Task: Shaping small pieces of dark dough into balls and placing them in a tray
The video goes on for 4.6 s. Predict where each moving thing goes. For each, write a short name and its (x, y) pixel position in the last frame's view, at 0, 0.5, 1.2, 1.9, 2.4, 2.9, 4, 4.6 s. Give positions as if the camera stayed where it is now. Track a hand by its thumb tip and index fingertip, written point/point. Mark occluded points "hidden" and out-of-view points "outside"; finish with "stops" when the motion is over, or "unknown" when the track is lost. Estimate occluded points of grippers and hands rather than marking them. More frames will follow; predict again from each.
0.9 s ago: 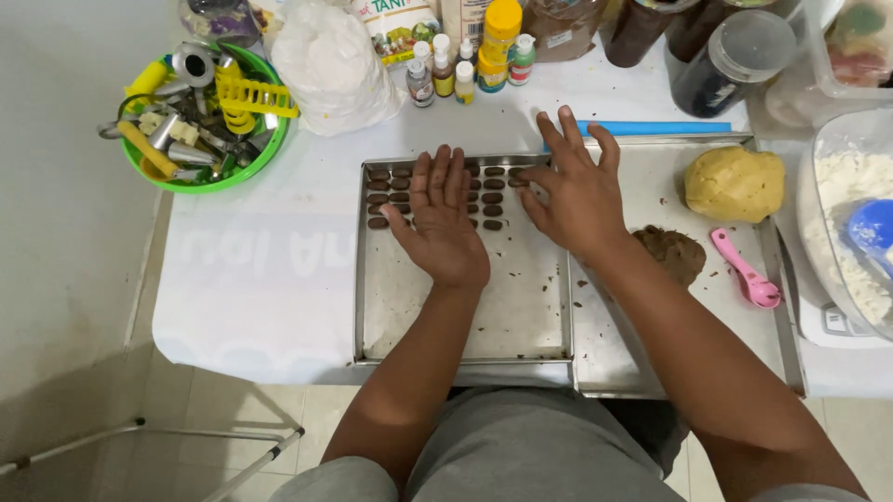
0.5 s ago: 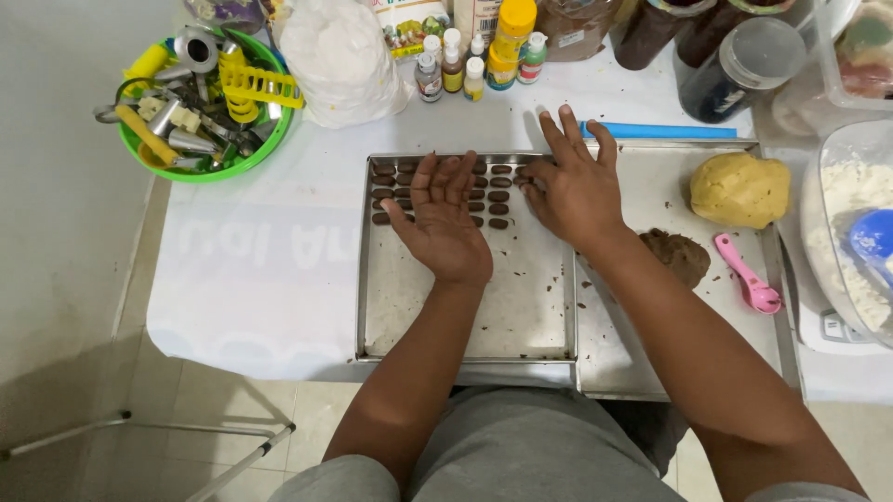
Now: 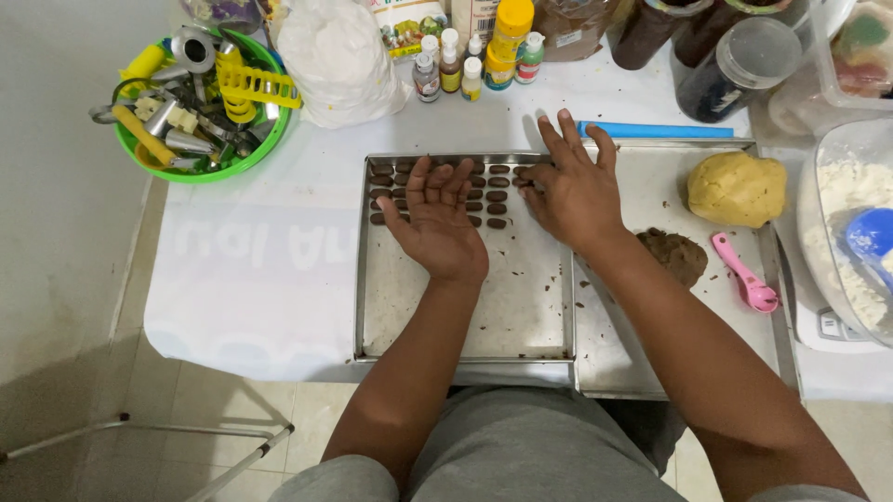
left hand: (379, 203)/(424, 159) (404, 220)/(450, 178) (534, 194)/(532, 185) (565, 208)/(566, 197) (567, 212)/(571, 203) (569, 218)/(577, 210) (440, 175)/(514, 152) (448, 173)/(533, 148)
right hand: (525, 189)/(526, 174) (539, 191)/(525, 178) (667, 294)/(672, 245) (683, 296)/(687, 247) (681, 293)/(700, 281) (691, 299)/(698, 289) (512, 272)/(515, 212) (518, 277)/(517, 226)

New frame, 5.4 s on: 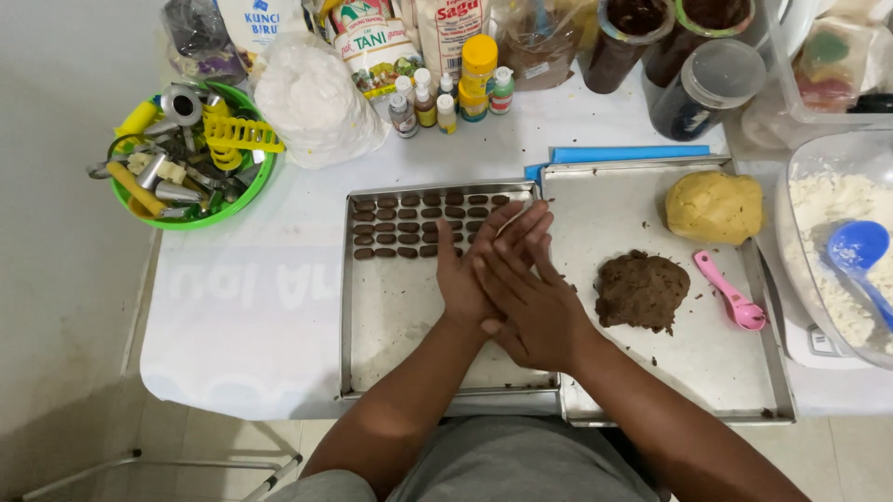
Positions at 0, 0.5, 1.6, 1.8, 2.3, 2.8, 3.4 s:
left hand: (434, 224)/(516, 200) (423, 230)/(505, 203) (421, 228)/(495, 200) (421, 225)/(499, 194) (431, 220)/(505, 190) (422, 211)/(501, 187) (426, 211)/(508, 186)
right hand: (476, 326)/(472, 263) (492, 315)/(478, 267) (497, 317)/(487, 269) (494, 322)/(484, 274) (483, 346)/(470, 289) (500, 313)/(489, 268) (492, 322)/(481, 281)

